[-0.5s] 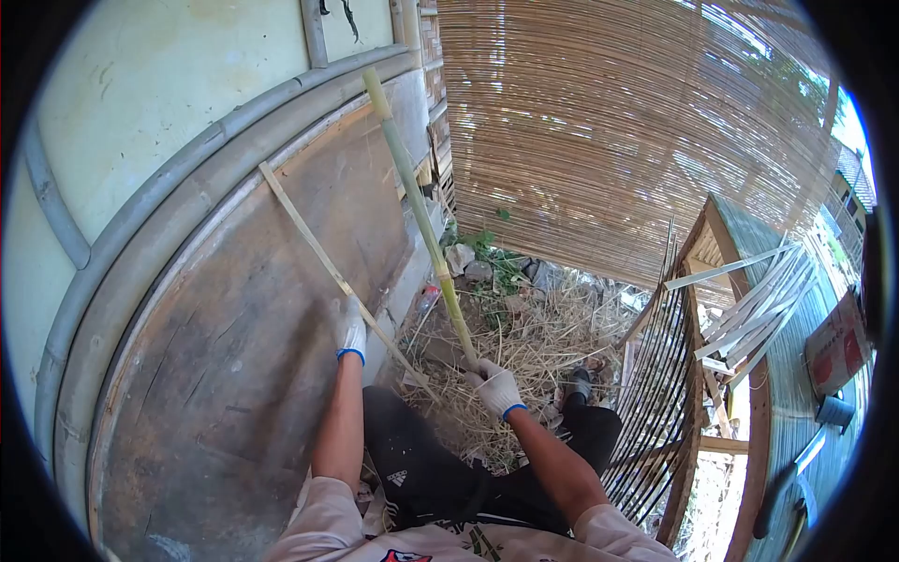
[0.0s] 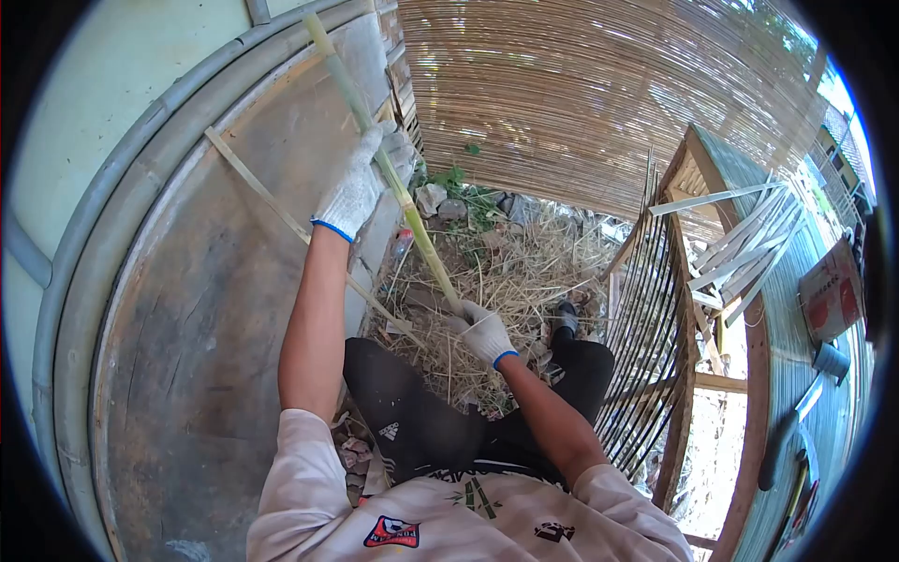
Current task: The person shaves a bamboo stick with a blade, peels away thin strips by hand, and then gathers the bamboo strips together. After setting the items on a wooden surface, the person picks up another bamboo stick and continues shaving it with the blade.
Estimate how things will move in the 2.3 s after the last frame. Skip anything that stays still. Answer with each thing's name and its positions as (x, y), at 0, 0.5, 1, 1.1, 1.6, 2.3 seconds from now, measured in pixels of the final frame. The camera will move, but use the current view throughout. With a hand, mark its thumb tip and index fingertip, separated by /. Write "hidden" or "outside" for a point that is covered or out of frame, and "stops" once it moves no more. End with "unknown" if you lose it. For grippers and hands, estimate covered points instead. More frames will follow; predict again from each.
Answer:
green split bamboo stick: (393, 180) (421, 202) (435, 166) (420, 161) (399, 160) (397, 194)
machete with black handle: (796, 413) (796, 413) (795, 418) (800, 411) hidden (534, 228)
left hand: (370, 129)/(386, 130) (396, 129)/(406, 130) (417, 112)/(435, 106) (405, 120)/(426, 113) (392, 144)/(407, 138) (378, 138)/(376, 122)
right hand: (452, 321)/(457, 305) (608, 452)/(617, 419) (767, 447)/(797, 428) (779, 441)/(805, 427) unknown

